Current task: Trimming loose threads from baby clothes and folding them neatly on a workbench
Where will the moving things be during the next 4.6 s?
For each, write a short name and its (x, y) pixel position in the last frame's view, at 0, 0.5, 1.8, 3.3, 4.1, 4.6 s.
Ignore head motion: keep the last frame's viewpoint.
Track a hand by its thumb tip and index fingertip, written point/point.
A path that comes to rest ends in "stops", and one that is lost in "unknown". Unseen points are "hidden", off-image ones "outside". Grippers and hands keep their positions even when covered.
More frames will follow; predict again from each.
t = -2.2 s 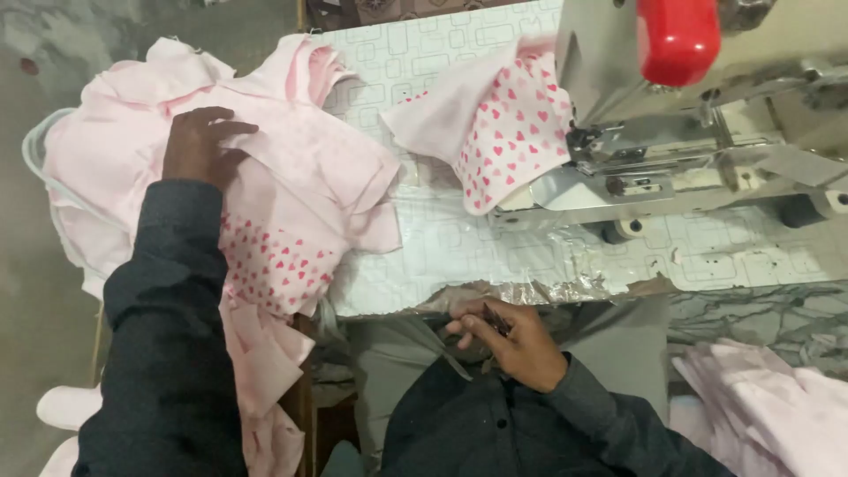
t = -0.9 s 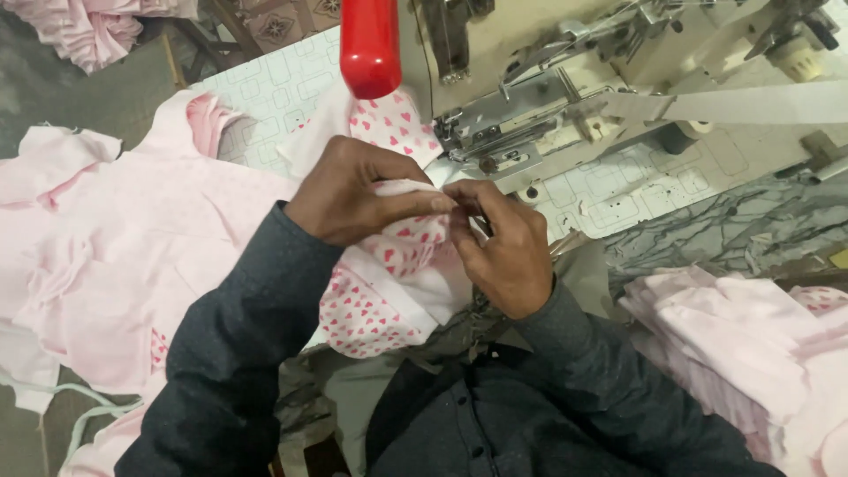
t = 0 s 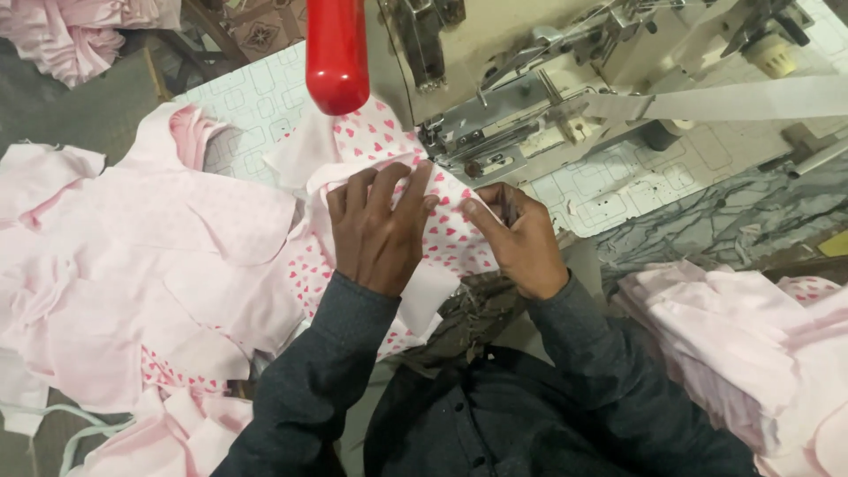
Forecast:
red-handled thread snips: (506, 209) (513, 208) (487, 241) (509, 250) (481, 238) (515, 215)
pink baby vest with heart-print panels: (398, 245) (405, 237) (391, 241) (391, 250) (375, 226) (389, 203)
left hand: (435, 195)/(426, 168) (424, 164)/(416, 142) (413, 251)/(396, 196) (287, 357)/(298, 358) (327, 324)/(350, 325) (465, 296)/(472, 282)
right hand: (470, 200)/(470, 201) (466, 201)/(464, 205) (452, 216)/(451, 216) (456, 258)/(471, 254) (450, 219)/(467, 214) (465, 208)/(502, 206)

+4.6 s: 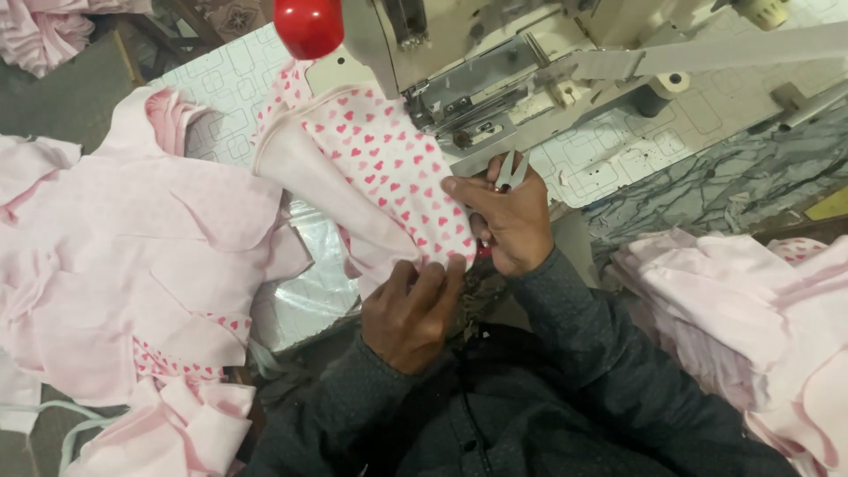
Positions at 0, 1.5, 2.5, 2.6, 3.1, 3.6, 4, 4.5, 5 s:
red-handled thread snips: (501, 192) hidden (390, 329) (388, 331) (367, 348) (352, 356) (347, 356) (337, 350) (366, 325)
pink baby vest with heart-print panels: (285, 90) (223, 228) (298, 340) (299, 341) (267, 356) (267, 367) (268, 370) (263, 375) (257, 378)
pink baby vest with heart-print panels: (371, 186) (353, 185) stops
left hand: (452, 276)/(458, 261) (224, 251)/(184, 230) (329, 349)/(321, 324) (331, 341)/(323, 318) (288, 333)/(277, 308) (313, 364)/(296, 311) (325, 363)/(307, 310) (327, 369)/(308, 311) (325, 365)/(290, 284)
right hand: (450, 187)/(487, 184) (310, 270)/(287, 253) (387, 351)/(370, 320) (384, 351)/(363, 322) (352, 342)/(331, 336) (332, 349)/(330, 354) (325, 348)/(326, 351) (336, 350)/(337, 349) (332, 336)/(335, 319)

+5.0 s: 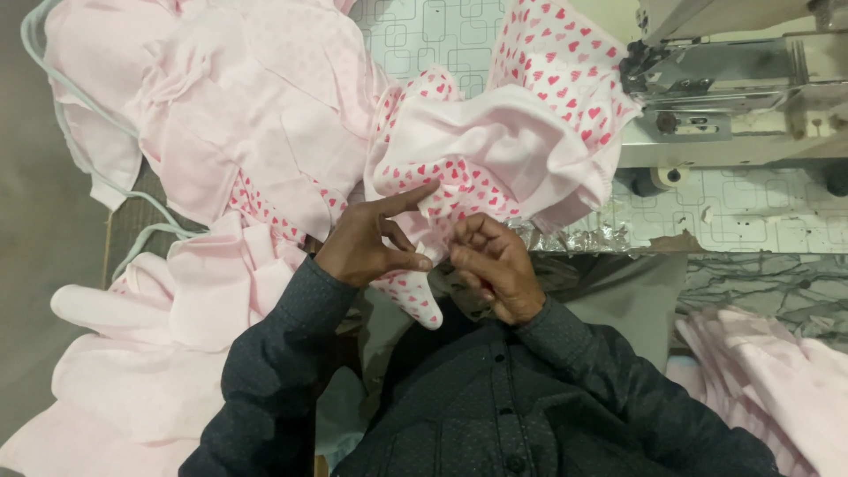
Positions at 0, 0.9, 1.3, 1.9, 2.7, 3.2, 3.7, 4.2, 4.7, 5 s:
red-handled thread snips: (483, 257) (564, 238) (552, 255) (520, 242) (511, 251) (658, 263) (640, 227) (623, 192) (659, 218) (730, 184)
pink baby vest with heart-print panels: (411, 252) (479, 247) (478, 250) (464, 251) (461, 248) (351, 135) (471, 124) stops
pink baby vest with heart-print panels: (537, 126) (537, 126) (537, 126) (537, 126) (537, 126) (537, 126) (547, 165) (526, 153) (564, 177) (582, 167)
left hand: (433, 274)/(436, 185) (477, 242)/(472, 231) (478, 232)/(475, 216) (475, 232)/(479, 221) (461, 260)/(465, 241) (474, 228)/(450, 179) (598, 342)/(577, 303) (556, 335)/(524, 293) (613, 154)/(645, 116) (620, 167)/(630, 139)
right hand: (451, 252)/(455, 238) (502, 258)/(529, 223) (500, 260)/(516, 205) (479, 249)/(492, 222) (485, 266)/(489, 236) (609, 242)/(632, 272) (529, 237)/(534, 232) (588, 172)/(577, 176) (618, 201)/(605, 195) (667, 185)/(667, 176)

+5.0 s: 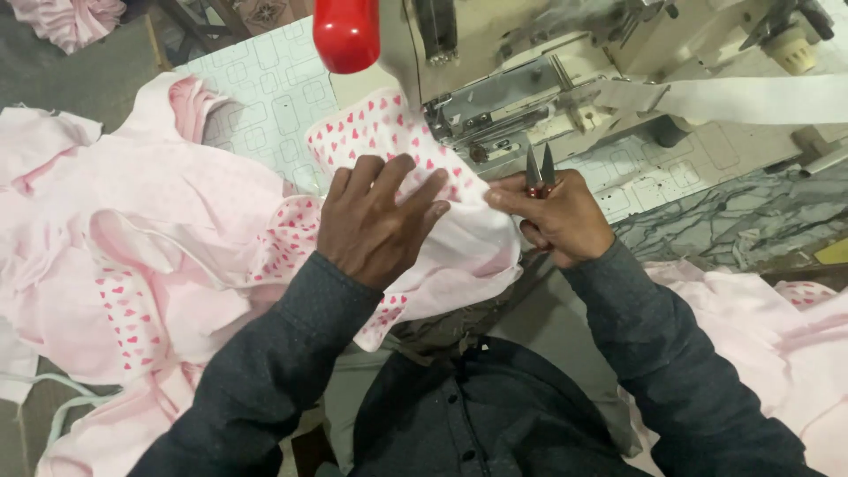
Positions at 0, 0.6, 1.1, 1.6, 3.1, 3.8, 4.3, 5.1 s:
red-handled thread snips: (539, 186) (550, 196) (519, 245) (552, 223) (478, 234) (521, 179) (526, 190) hidden
pink baby vest with heart-print panels: (417, 212) (402, 202) (415, 213) (432, 219) (385, 165) (377, 146) (402, 145) (368, 125)
left hand: (440, 206)/(442, 178) (343, 136)/(305, 99) (405, 274)/(406, 250) (454, 256)/(457, 211) (438, 187)/(453, 153) (447, 227)/(451, 153) (431, 189)/(431, 156) (317, 93)/(322, 93)
right hand: (491, 204)/(493, 194) (491, 182)/(517, 182) (495, 239)/(513, 217) (507, 241)/(508, 229) (432, 228)/(455, 246) (472, 167)/(501, 175) (470, 174)/(507, 183) unknown

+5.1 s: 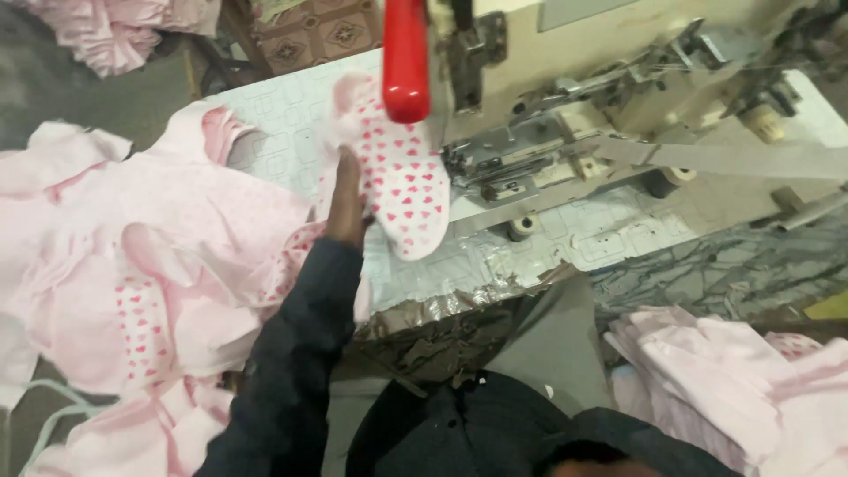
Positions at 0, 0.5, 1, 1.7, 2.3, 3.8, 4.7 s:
pink baby vest with heart-print panels: (205, 285) (205, 285) (210, 278) (300, 338) (297, 333) (254, 328) (268, 323)
pink baby vest with heart-print panels: (391, 166) (354, 160) stops
stack of pale pink baby garments: (132, 245) (132, 245) (132, 245) (158, 256) (81, 231) (19, 261) (19, 261)
left hand: (350, 136)/(349, 134) (190, 232)/(131, 209) (176, 278)/(159, 252) (112, 283)/(69, 258) outside (191, 407)/(141, 425) (293, 225)/(295, 220)

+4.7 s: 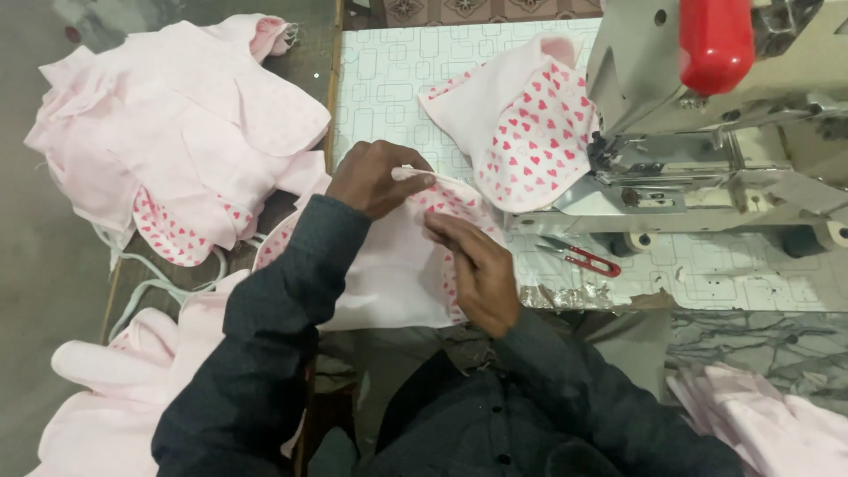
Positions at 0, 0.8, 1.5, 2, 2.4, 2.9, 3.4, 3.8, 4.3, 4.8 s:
pink baby vest with heart-print panels: (398, 258) (378, 248) (393, 248) (409, 262) (413, 272) (387, 237) (377, 245) (393, 250) (402, 217) (415, 224)
left hand: (429, 174)/(430, 169) (437, 275)/(430, 248) (409, 276)/(411, 236) (386, 215)/(389, 217) (409, 192)/(397, 200) (399, 169)/(387, 198) (307, 234)/(299, 155) (344, 221)/(340, 214) (428, 262)/(434, 234) (452, 261)/(458, 240)
right hand: (457, 241)/(427, 220) (401, 230)/(384, 226) (411, 226)/(400, 231) (379, 218)/(384, 197) (422, 248)/(426, 216) (399, 287)/(430, 229) (388, 131)/(382, 114) (365, 237)/(343, 236) (391, 247)/(381, 245) (404, 253)/(398, 250)

